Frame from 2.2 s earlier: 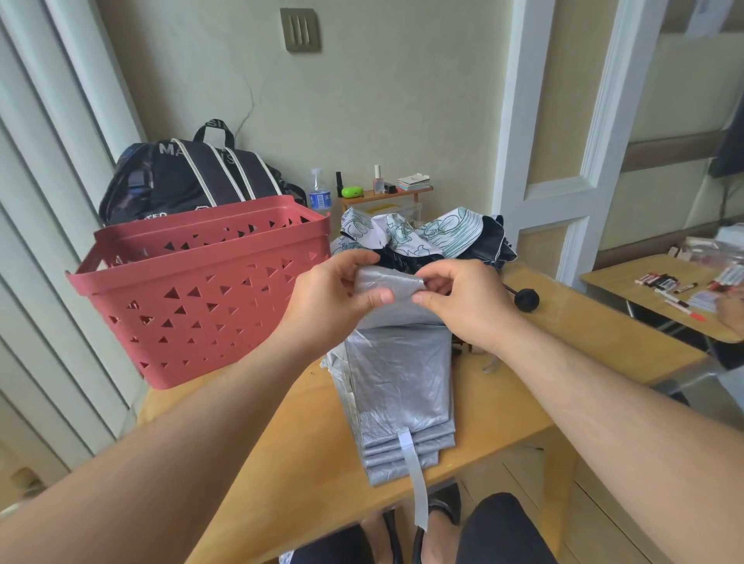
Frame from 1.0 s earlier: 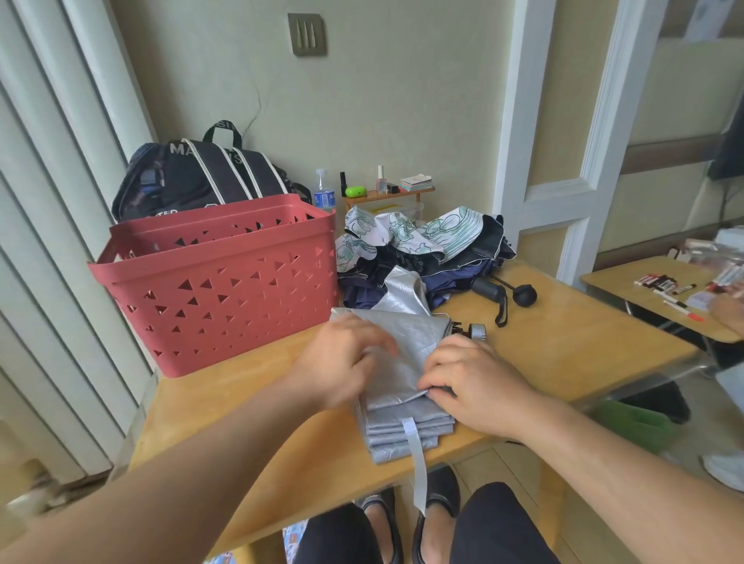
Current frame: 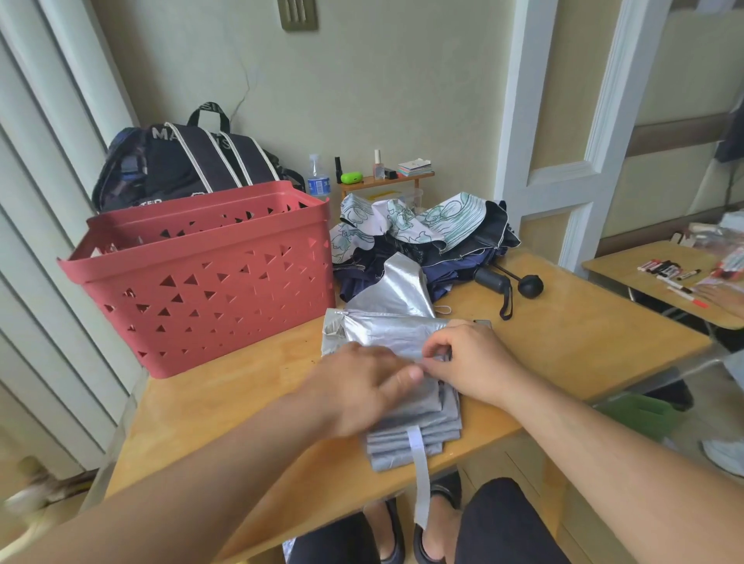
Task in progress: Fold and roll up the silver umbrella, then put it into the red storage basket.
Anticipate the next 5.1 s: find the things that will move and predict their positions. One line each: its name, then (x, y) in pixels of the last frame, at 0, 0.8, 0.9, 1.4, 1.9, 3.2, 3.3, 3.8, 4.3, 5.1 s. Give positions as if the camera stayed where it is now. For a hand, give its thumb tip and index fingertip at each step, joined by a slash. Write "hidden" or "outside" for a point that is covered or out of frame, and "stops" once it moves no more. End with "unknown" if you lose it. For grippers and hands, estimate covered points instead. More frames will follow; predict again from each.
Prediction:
left hand: (421, 370)/(421, 362) (417, 419)/(405, 345) (413, 423)/(400, 346) (416, 273)/(397, 242) (403, 217)/(399, 200) (375, 294)/(383, 277) (377, 293)/(383, 279) (384, 300)/(380, 262) (381, 286)/(376, 259) (377, 292)/(372, 277)
right hand: (417, 360)/(422, 357) (411, 373)/(416, 355) (416, 388)/(418, 350) (424, 406)/(415, 356) (423, 409)/(414, 356) (418, 322)/(435, 321) (416, 319)/(426, 309) (410, 299)/(419, 273) (419, 286)/(425, 257) (427, 302)/(432, 281)

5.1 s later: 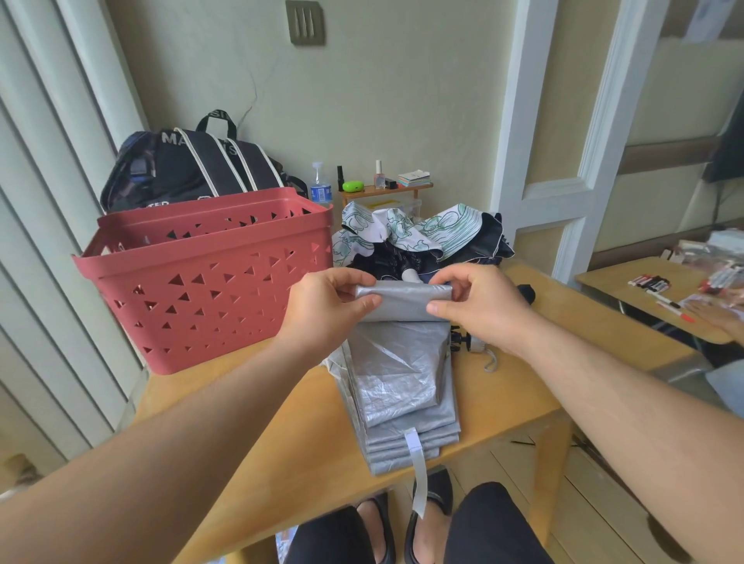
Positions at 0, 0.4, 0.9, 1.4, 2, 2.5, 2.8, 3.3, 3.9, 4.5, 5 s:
left hand: (377, 296)/(372, 281) (382, 331)/(384, 285) (386, 342)/(384, 337) (385, 328)/(377, 332) (371, 332)/(380, 327) (380, 365)/(383, 329) (383, 370)/(383, 363) (388, 392)/(404, 361) (418, 401)/(422, 367) (363, 302)/(379, 289) (380, 268)/(386, 265)
right hand: (424, 307)/(429, 286) (434, 307)/(432, 307) (437, 343)/(438, 331) (426, 341)/(426, 306) (426, 340)/(416, 313) (420, 344)/(420, 342) (417, 367)/(417, 364) (420, 392)/(412, 392) (430, 348)/(424, 360) (406, 394)/(399, 365) (407, 396)/(398, 367)

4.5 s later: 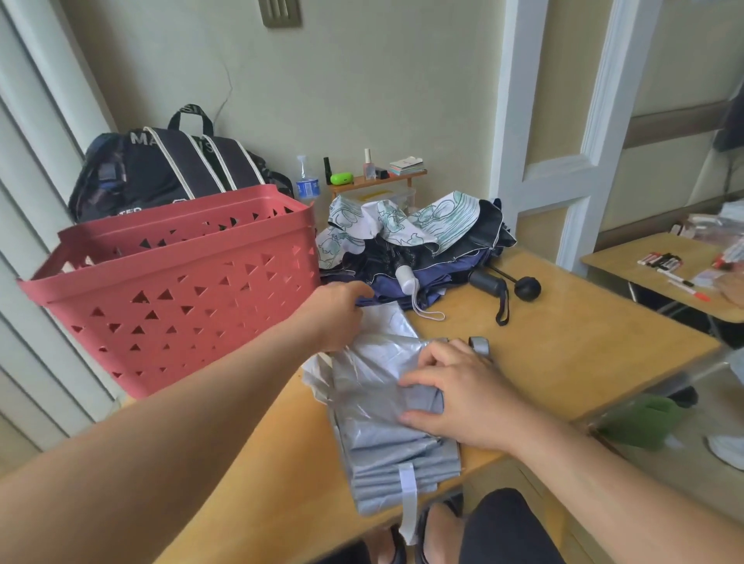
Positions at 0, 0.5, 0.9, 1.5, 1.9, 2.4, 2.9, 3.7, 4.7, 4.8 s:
silver folding umbrella: (381, 395) (379, 386) (380, 383) (384, 376) (383, 381) (381, 377) (378, 387) (390, 381) stops
left hand: (351, 307)/(368, 292) (367, 269)/(374, 266) (377, 293)/(367, 245) (370, 221)/(371, 203) (382, 276)/(342, 268) (370, 273)/(372, 217) (371, 305)/(377, 282) (377, 308)/(379, 273) (356, 297)/(357, 267) (354, 292)/(360, 271)
right hand: (399, 414)/(392, 376) (400, 417)/(391, 379) (406, 418)/(395, 382) (404, 413)/(384, 389) (404, 413)/(384, 389) (404, 415)/(385, 388) (389, 386)/(381, 379) (392, 293)/(397, 290) (439, 297)/(430, 283) (441, 315)/(416, 283)

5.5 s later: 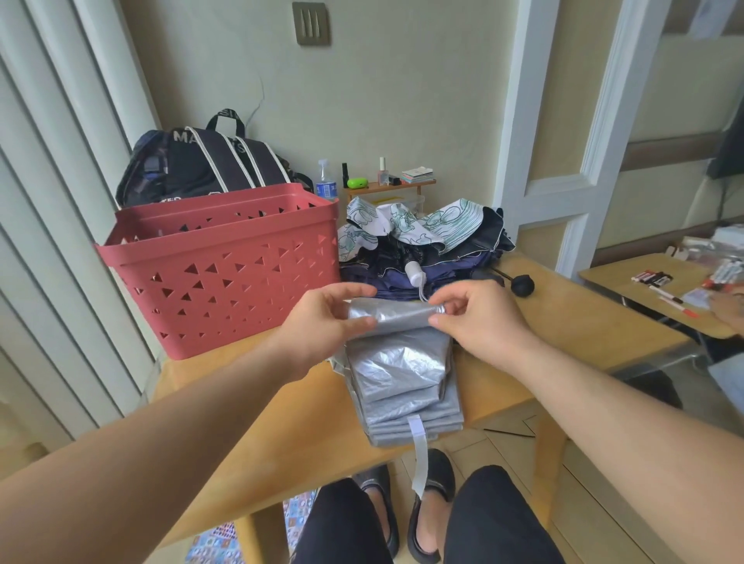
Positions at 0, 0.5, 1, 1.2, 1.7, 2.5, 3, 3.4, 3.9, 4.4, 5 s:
silver folding umbrella: (399, 361) (405, 374) (407, 369) (406, 371) (402, 371) (407, 375) (405, 374) (404, 353) (429, 276) (431, 289) (417, 293)
left hand: (375, 319)/(375, 294) (401, 315)/(414, 304) (416, 372)/(425, 350) (409, 391)/(418, 379) (393, 333)/(392, 321) (401, 355)/(397, 333) (393, 361)/(383, 333) (365, 343)/(355, 319) (368, 282)/(364, 260) (367, 312)/(368, 284) (386, 287)/(376, 264)
right hand: (432, 317)/(428, 304) (426, 370)/(418, 366) (428, 326)/(416, 331) (418, 340)/(423, 357) (404, 381)/(394, 365) (415, 349)/(412, 331) (414, 348)/(432, 337) (430, 337)/(446, 316) (465, 248)/(444, 214) (458, 287)/(488, 253) (464, 295)/(476, 278)

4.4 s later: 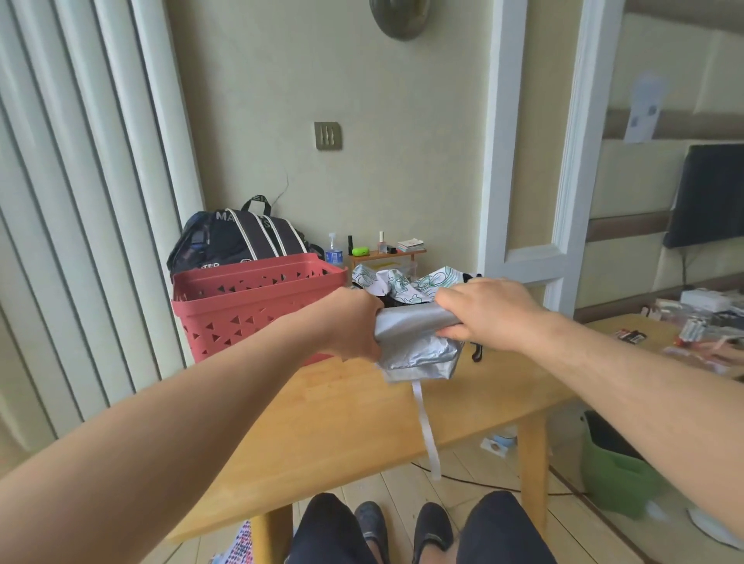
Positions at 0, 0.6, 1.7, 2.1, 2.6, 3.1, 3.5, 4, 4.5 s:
silver folding umbrella: (415, 334) (405, 336) (403, 320) (410, 326) (415, 325) (411, 326) (412, 325) (412, 329) (410, 319)
left hand: (371, 350)/(371, 330) (384, 332)/(377, 316) (366, 338)/(364, 325) (409, 334)/(396, 314) (380, 333)/(366, 322) (386, 351)/(372, 331) (406, 341)/(403, 304) (365, 324)/(377, 315) (354, 321)/(365, 320)
right hand: (434, 332)/(453, 310) (437, 338)/(445, 326) (435, 320)/(440, 309) (427, 331)/(441, 330) (427, 340)/(453, 323) (427, 332)/(451, 312) (442, 329)/(442, 318) (451, 344)/(458, 334) (411, 335)/(446, 312)

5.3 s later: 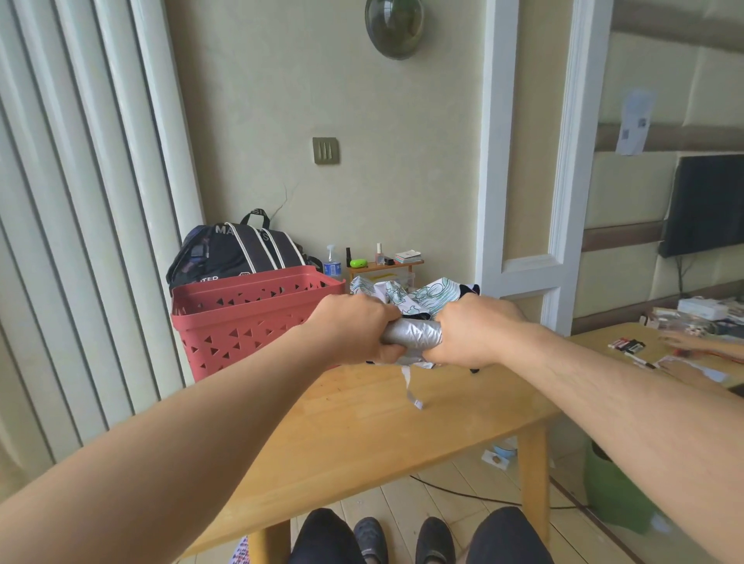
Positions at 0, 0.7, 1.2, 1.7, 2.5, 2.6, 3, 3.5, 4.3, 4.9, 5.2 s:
silver folding umbrella: (413, 335) (406, 330) (410, 339) (409, 336) (405, 365) (401, 360) (409, 357) (406, 350) (409, 364) (418, 351) (423, 352)
left hand: (399, 344)/(385, 329) (379, 353)/(373, 341) (409, 352)/(401, 332) (383, 338)/(380, 324) (391, 385)/(382, 367) (397, 373)/(384, 355) (385, 354)/(381, 339) (388, 371)/(379, 360) (382, 385)/(374, 371) (399, 369)/(413, 380) (415, 378)/(422, 397)
right hand: (426, 351)/(452, 344) (412, 337)/(440, 315) (426, 349)/(439, 341) (431, 356)/(444, 344) (423, 373)/(418, 352) (423, 372)/(420, 360) (433, 380)/(434, 372) (423, 349)/(430, 334) (402, 382)/(430, 363) (414, 361)/(433, 372) (420, 354)/(436, 373)

